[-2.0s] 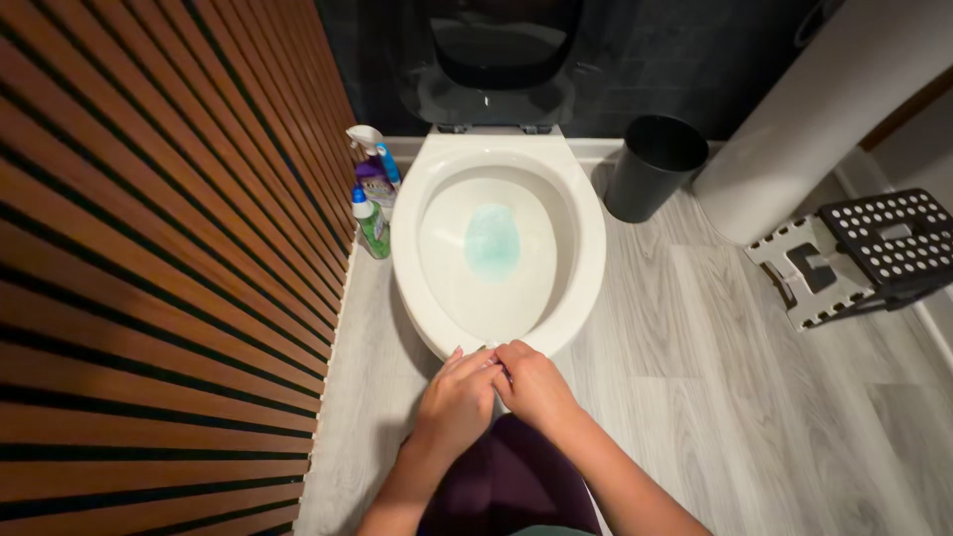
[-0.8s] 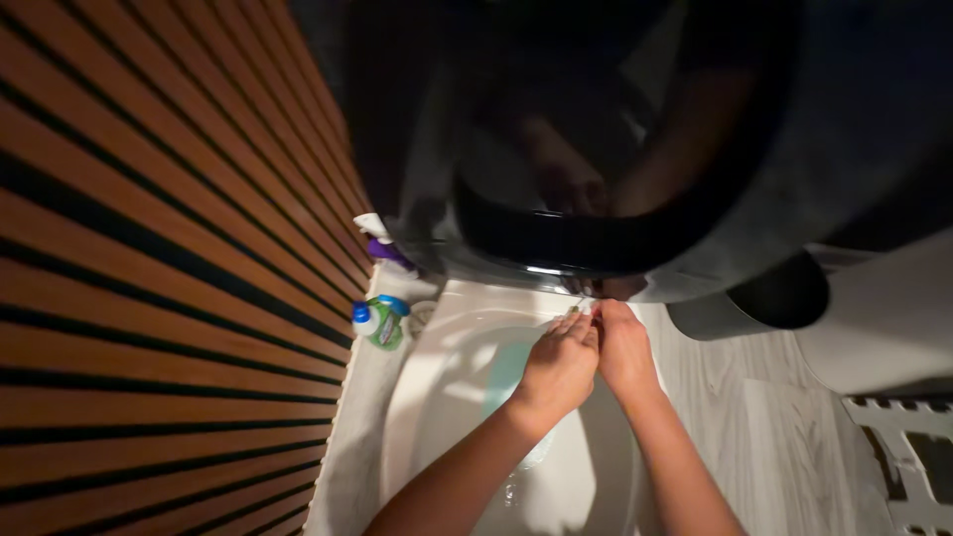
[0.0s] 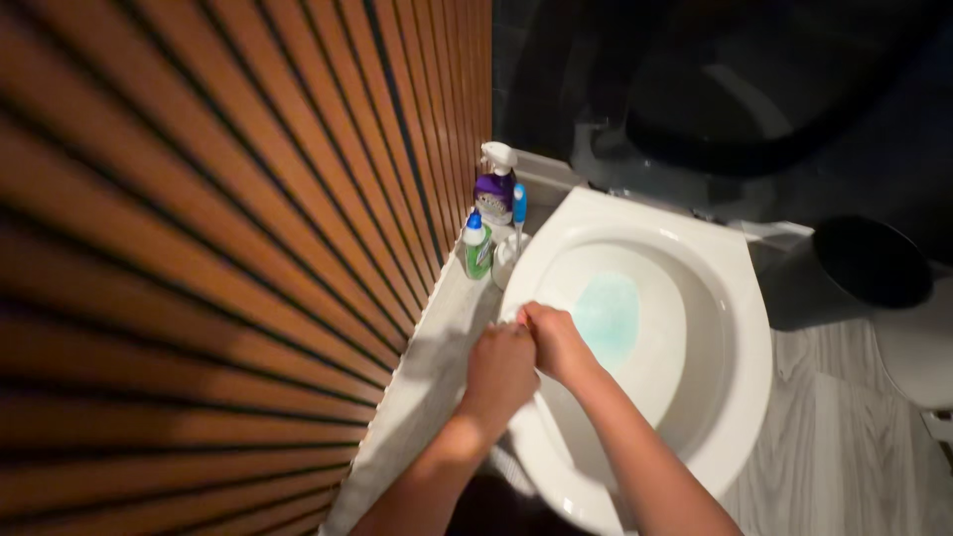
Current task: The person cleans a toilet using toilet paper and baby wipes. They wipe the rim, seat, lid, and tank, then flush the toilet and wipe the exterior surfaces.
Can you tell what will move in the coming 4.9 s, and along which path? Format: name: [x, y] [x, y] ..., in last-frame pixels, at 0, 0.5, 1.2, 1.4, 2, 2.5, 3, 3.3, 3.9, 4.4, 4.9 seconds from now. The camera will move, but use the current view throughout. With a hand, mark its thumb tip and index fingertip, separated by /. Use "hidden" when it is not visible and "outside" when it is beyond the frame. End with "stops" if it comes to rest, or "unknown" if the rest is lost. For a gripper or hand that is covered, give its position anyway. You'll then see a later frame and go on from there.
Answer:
small white tissue wad: [576, 327] [582, 394] hidden hidden hidden [679, 345] stops
length of white toilet paper: hidden hidden hidden hidden hidden hidden [188, 178] [59, 377] [504, 361] [746, 228] [704, 208]
left hand: [517, 359]/[522, 350] [578, 499]/[578, 454] outside unknown
right hand: [523, 337]/[524, 328] [598, 400]/[595, 395] unknown

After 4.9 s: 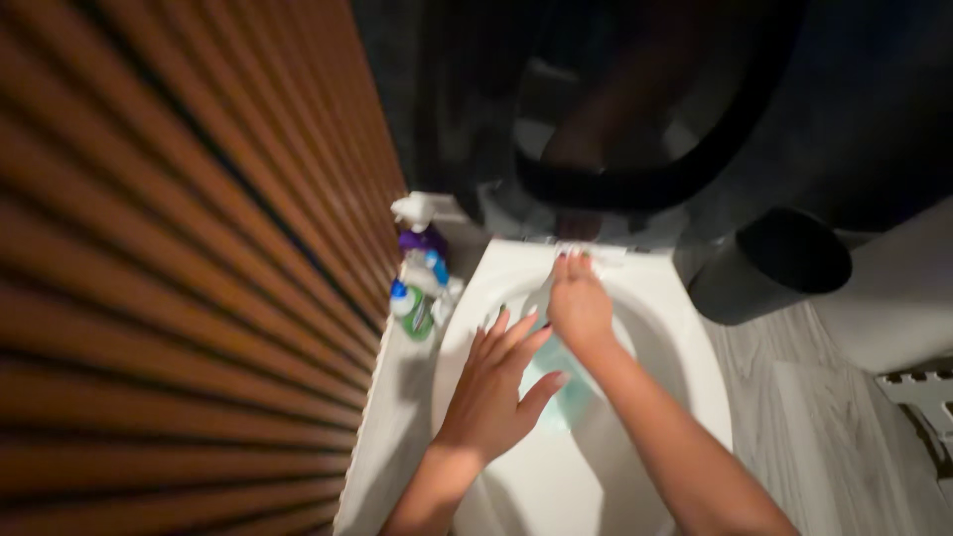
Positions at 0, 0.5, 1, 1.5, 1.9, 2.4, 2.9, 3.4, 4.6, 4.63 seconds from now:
length of white toilet paper: [578, 253] [563, 307] [537, 330] [455, 388] [503, 469] [634, 502] outside [669, 417] outside outside
left hand: [561, 378]/[545, 329] [587, 355]/[571, 316] [552, 363]/[542, 345] [484, 420]/[474, 406] outside/[555, 509] outside outside/[719, 525] outside outside outside/[581, 527]
right hand: [562, 283]/[566, 256] [525, 349]/[532, 319] [510, 362]/[494, 354] [448, 449]/[434, 425] outside outside outside [710, 454]/[697, 440] outside outside

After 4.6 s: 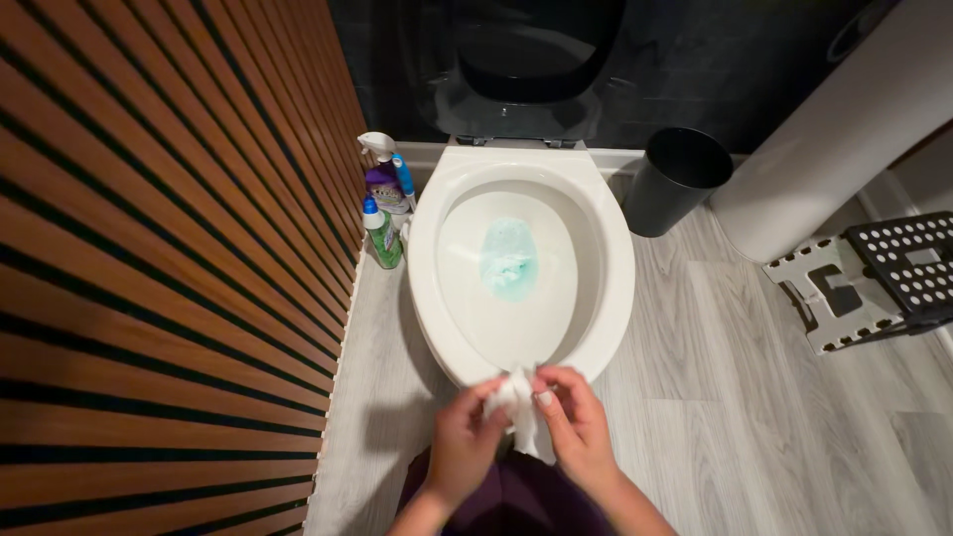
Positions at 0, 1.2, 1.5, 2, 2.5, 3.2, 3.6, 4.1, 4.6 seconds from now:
length of white toilet paper: [520, 408] [505, 209] [465, 184] [676, 237] [559, 193] [512, 207] [405, 235] [438, 366] [575, 449]
black toilet seat ring: [532, 57] [532, 57] [532, 57] [514, 30] [537, 310] stops
left hand: [508, 411]/[506, 383] [477, 195]/[473, 180] outside outside [411, 421]/[428, 404] [461, 443]/[467, 401] [452, 405]/[446, 355] [428, 372]/[432, 357] [560, 427]/[549, 404]
right hand: [536, 404]/[530, 388] [511, 226]/[509, 197] [470, 197]/[466, 184] [696, 212]/[692, 203] [574, 187]/[568, 167] [524, 191]/[528, 191] [415, 240]/[396, 229] [438, 387]/[434, 386] [596, 459]/[573, 447]

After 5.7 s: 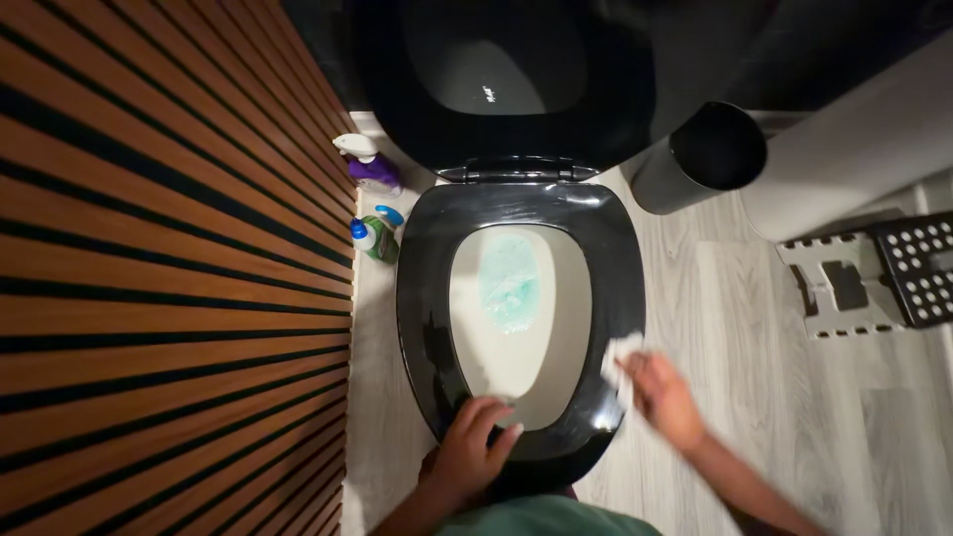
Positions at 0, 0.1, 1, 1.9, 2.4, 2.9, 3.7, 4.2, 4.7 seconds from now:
length of white toilet paper: [621, 365] [603, 416] [463, 227] [547, 224] [407, 246] [431, 290] outside [582, 138] [541, 104]
glossy black toilet lid: [509, 77] [509, 77] [509, 77] [509, 77] [509, 77] [509, 77] outside outside outside
left hand: [516, 427]/[506, 410] [519, 406]/[513, 389] [483, 407]/[476, 397] [471, 404]/[464, 395] [468, 401]/[457, 394] [371, 166]/[342, 143] outside outside outside
right hand: [642, 391]/[619, 361] [623, 442]/[597, 422] [465, 232]/[464, 228] [555, 216]/[546, 203] [421, 241]/[409, 236] [435, 255]/[429, 242] outside [589, 146]/[580, 130] [554, 91]/[541, 68]

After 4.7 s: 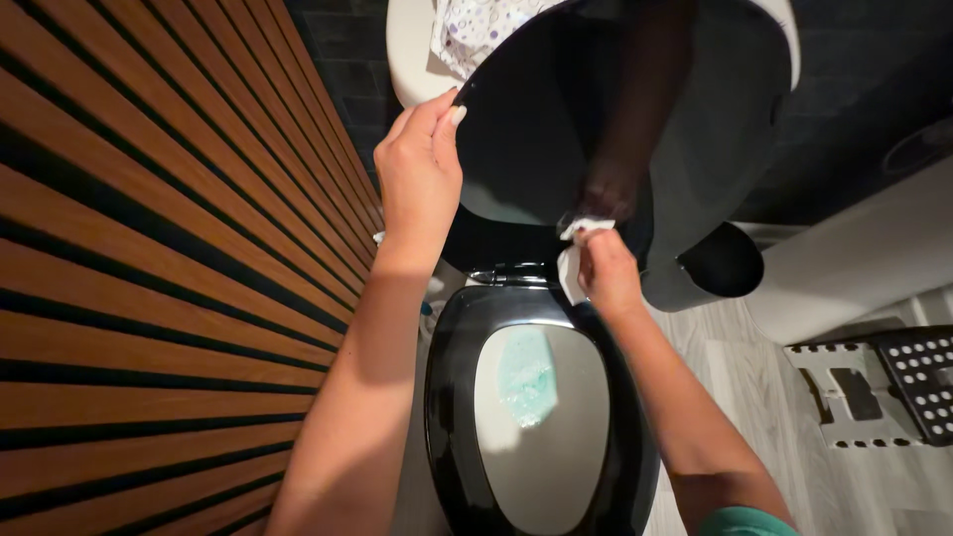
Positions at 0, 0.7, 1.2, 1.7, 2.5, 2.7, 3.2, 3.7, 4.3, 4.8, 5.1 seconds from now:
length of white toilet paper: [575, 256] [616, 74] [462, 63] [834, 321] [611, 335] [592, 293] [570, 270] [589, 275] [540, 271] [458, 270] [546, 297]
glossy black toilet lid: [610, 131] [555, 132] [647, 172] [574, 351] [546, 418] stops
left hand: [452, 103]/[452, 85] [402, 100]/[400, 101] [424, 116]/[426, 132] [409, 315]/[409, 309] [492, 480]/[472, 412] [536, 376]/[500, 319] [536, 332]/[501, 284] [533, 328]/[503, 286] [531, 328]/[500, 284] [516, 328]/[491, 282] [506, 326]/[489, 283]
right hand: [585, 246]/[576, 233] [648, 62]/[668, 23] [497, 74]/[487, 40] [817, 309]/[825, 284] [617, 327]/[613, 309] [604, 285]/[599, 274] [577, 265]/[570, 258] [596, 271]/[585, 264] [550, 259]/[547, 254] [473, 286]/[456, 273] [547, 286]/[529, 284]

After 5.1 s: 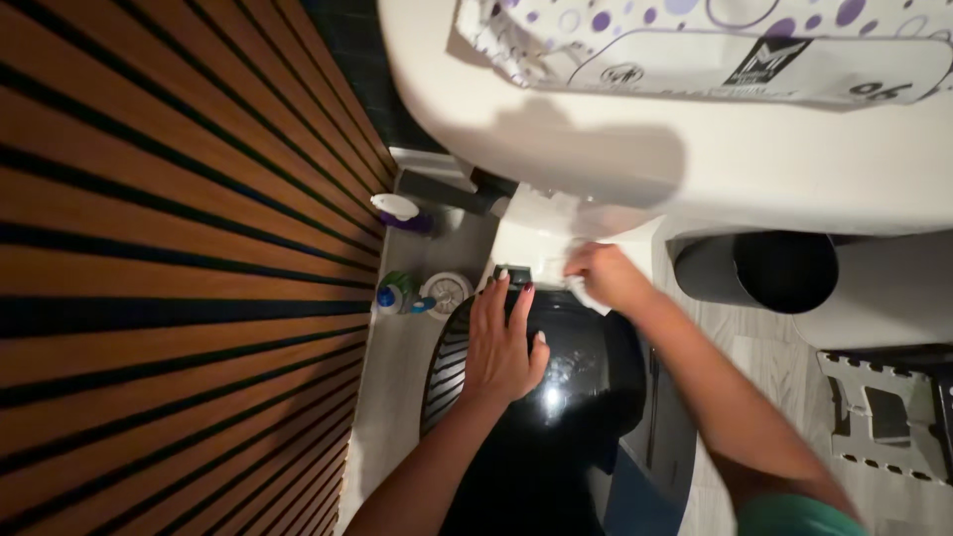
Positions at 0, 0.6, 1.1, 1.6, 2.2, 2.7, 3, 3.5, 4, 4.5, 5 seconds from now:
length of white toilet paper: [584, 289] [535, 509] [510, 508] [510, 390] [443, 387] [648, 454] [496, 513] [671, 525] outside [666, 443] [576, 308]
left hand: [538, 335]/[525, 284] [527, 319]/[516, 288] [480, 406]/[485, 383] [487, 490]/[479, 457] [473, 520]/[457, 480] outside/[494, 505] outside/[495, 500] outside/[501, 496] outside/[480, 469] outside/[492, 462] outside/[502, 463]
right hand: [587, 276]/[565, 270] [556, 489]/[543, 468] [539, 492]/[530, 478] [525, 388]/[523, 380] [458, 401]/[459, 393] [651, 446]/[654, 448] outside [678, 529]/[677, 516] outside [675, 430]/[674, 427] [589, 288]/[587, 290]

